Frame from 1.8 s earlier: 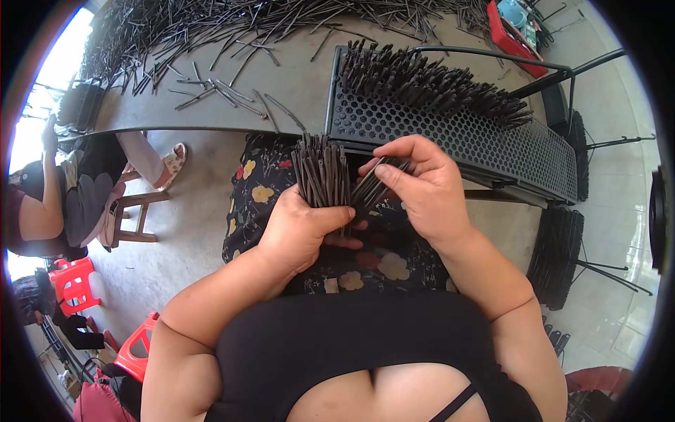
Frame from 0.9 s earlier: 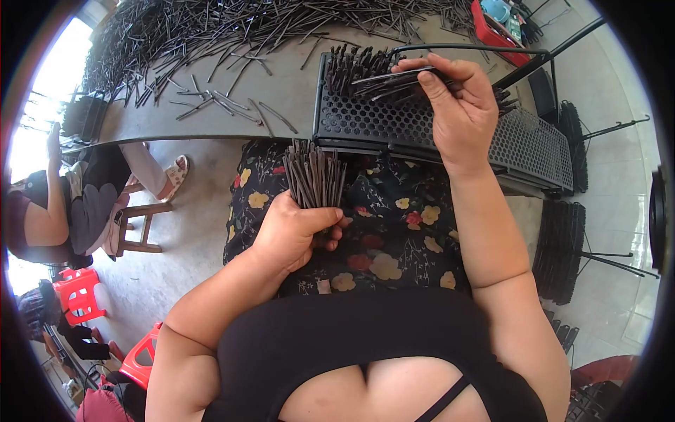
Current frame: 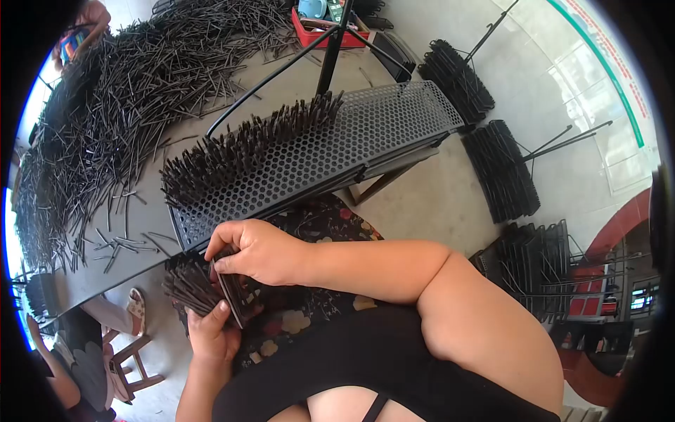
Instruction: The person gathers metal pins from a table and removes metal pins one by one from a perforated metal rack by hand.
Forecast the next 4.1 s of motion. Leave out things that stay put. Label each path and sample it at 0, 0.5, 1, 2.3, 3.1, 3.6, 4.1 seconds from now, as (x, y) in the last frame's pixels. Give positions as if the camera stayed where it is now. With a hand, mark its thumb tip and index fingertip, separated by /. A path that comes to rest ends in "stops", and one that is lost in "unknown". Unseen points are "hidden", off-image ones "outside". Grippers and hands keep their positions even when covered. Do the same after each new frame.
large bundle of dark metal pins: (197, 289) (194, 289) (194, 285) (183, 289) (187, 286) stops
small bunch of dark metal pins: (229, 290) (223, 278) (224, 275) (191, 225) (152, 206) stops
left hand: (224, 301)/(218, 269) (220, 303)/(215, 286) (223, 299)/(219, 279) (212, 294)/(206, 282) stops
right hand: (218, 268)/(211, 262) (214, 275)/(207, 252) (221, 277)/(211, 255) (186, 205)/(180, 193) (149, 201)/(141, 189) (147, 195)/(140, 185) (148, 200)/(141, 191)

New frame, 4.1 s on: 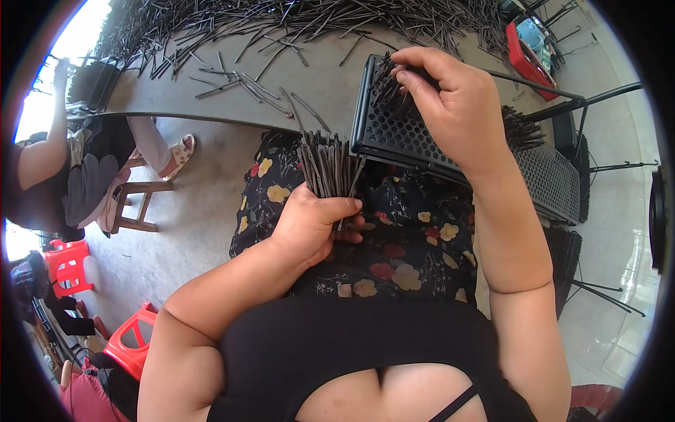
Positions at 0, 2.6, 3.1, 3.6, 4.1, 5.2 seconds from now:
right hand: (403, 71)/(401, 56) (423, 74)/(421, 60) (416, 91)/(412, 74) (419, 111)/(427, 99) (422, 104)/(426, 94) (414, 110)/(404, 107)

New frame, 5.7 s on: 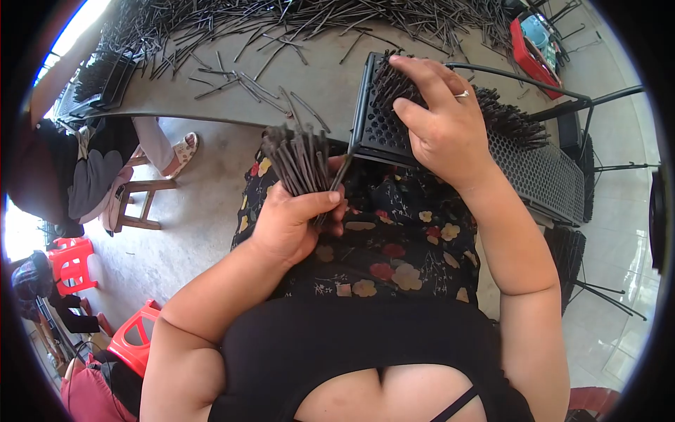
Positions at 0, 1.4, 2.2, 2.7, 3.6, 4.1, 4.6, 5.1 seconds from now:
large bundle of dark metal pins: (303, 168) (283, 141) (328, 154) (356, 169) (352, 162) (375, 153) (366, 154) (370, 160)
dark metal pin: (341, 174) (322, 143) (388, 164) (446, 104) hidden hidden hidden hidden
dark metal pin: hidden hidden hidden hidden (391, 167) (448, 102) hidden hidden
left hand: (335, 197)/(334, 174) (310, 161)/(312, 154) (372, 187)/(372, 173) (384, 194)/(381, 194) (383, 192)/(384, 181) (393, 180)/(395, 173) (389, 181)/(387, 173) (392, 187)/(392, 177)
right hand: (413, 110)/(405, 106) (437, 90)/(430, 81) (400, 153)/(395, 143) (456, 98)/(474, 91) (402, 169)/(401, 141) (460, 99)/(473, 88) (426, 134)/(434, 120) (467, 106)/(483, 96)

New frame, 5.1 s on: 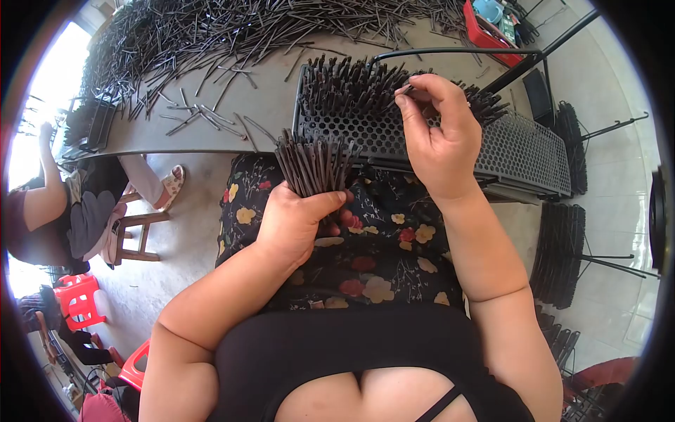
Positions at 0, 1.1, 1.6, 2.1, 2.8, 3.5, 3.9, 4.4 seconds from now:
large bundle of dark metal pins: (315, 171) (322, 175) (325, 169) (328, 170) (319, 167) (320, 165) (329, 172) (330, 174)
dark metal pin: hidden hidden hidden (363, 168) (434, 112) (398, 104) hidden hidden
left hand: (340, 194)/(341, 185) (347, 199)/(347, 195) (349, 200)/(344, 192) (352, 200)/(352, 194) (344, 195)/(345, 188) (343, 197)/(348, 179) (347, 204)/(348, 188) (353, 207)/(354, 194)
right hand: (401, 96)/(412, 81) (418, 90)/(427, 83) (368, 169)/(370, 152) (368, 179)/(365, 156) (451, 112)/(457, 96) (415, 108)/(418, 95) (408, 110)/(405, 93) (381, 165)/(383, 130)

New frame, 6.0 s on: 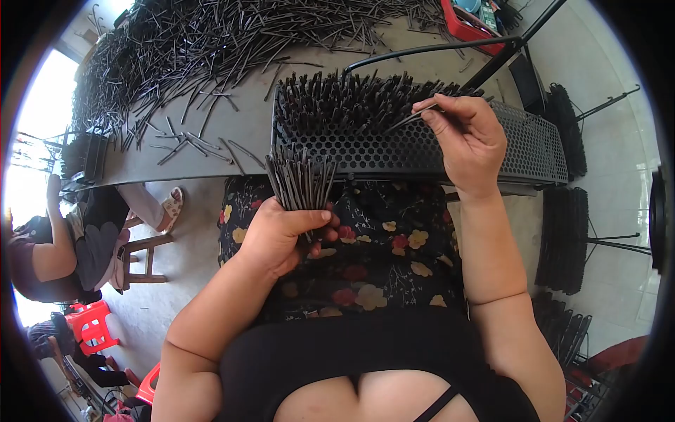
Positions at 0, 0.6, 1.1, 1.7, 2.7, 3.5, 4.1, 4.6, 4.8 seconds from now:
large bundle of dark metal pins: (302, 187) (299, 186) (288, 193) (244, 202) (240, 201) (241, 196) (243, 202) (249, 198) (252, 198)
dark metal pin: (412, 117) (391, 113) hidden hidden hidden hidden hidden hidden hidden
dark metal pin: hidden hidden (322, 189) (301, 136) (267, 143) (271, 133) hidden hidden hidden
dark metal pin: hidden hidden hidden hidden hidden hidden (279, 194) (319, 125) (305, 132)
left hand: (326, 213)/(325, 204) (322, 211)/(323, 206) (313, 212)/(315, 207) (276, 217)/(276, 211) (270, 216)/(270, 209) (270, 211)/(270, 203) (277, 216)/(279, 208) (282, 216)/(282, 213) (284, 217)/(282, 212)
right hand: (427, 113)/(435, 102) (402, 118)/(402, 105) (394, 127)/(391, 114) (321, 128)/(327, 104) (286, 128)/(280, 121) (283, 123)/(276, 121) (286, 174)/(282, 155) (342, 110)/(342, 101) (323, 118)/(321, 110)

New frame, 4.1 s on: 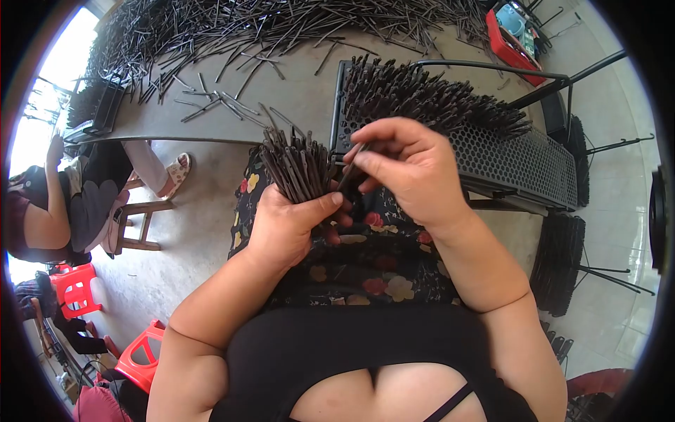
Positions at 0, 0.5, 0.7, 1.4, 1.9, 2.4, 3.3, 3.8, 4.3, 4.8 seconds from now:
large bundle of dark metal pins: (299, 172) (303, 169) (305, 169) (320, 182) (330, 184) (324, 182) (324, 179) (321, 179) (321, 178) (347, 186)
dark metal pin: (350, 169) (401, 110) (387, 113) hidden hidden hidden hidden hidden hidden hidden
dark metal pin: hidden hidden hidden hidden (360, 183) (388, 168) (408, 126) (396, 108) hidden hidden
dark metal pin: hidden hidden hidden hidden hidden hidden (371, 180) (368, 180) (367, 178) (412, 169)
left hand: (337, 192)/(337, 185) (337, 193)/(336, 190) (338, 195)/(335, 190) (354, 212)/(354, 189) (360, 211)/(364, 199) (352, 208)/(353, 205) (352, 204)/(350, 203) (350, 203)/(348, 202) (350, 201)/(348, 198) (372, 212)/(370, 208)
right hand: (364, 149)/(361, 130) (425, 102)/(431, 95) (407, 105)/(411, 97) (356, 184)/(352, 170) (367, 181)/(363, 155) (405, 146)/(408, 129) (425, 125)/(435, 114) (401, 104)/(410, 92) (420, 114)/(423, 104) (433, 137)/(438, 124)

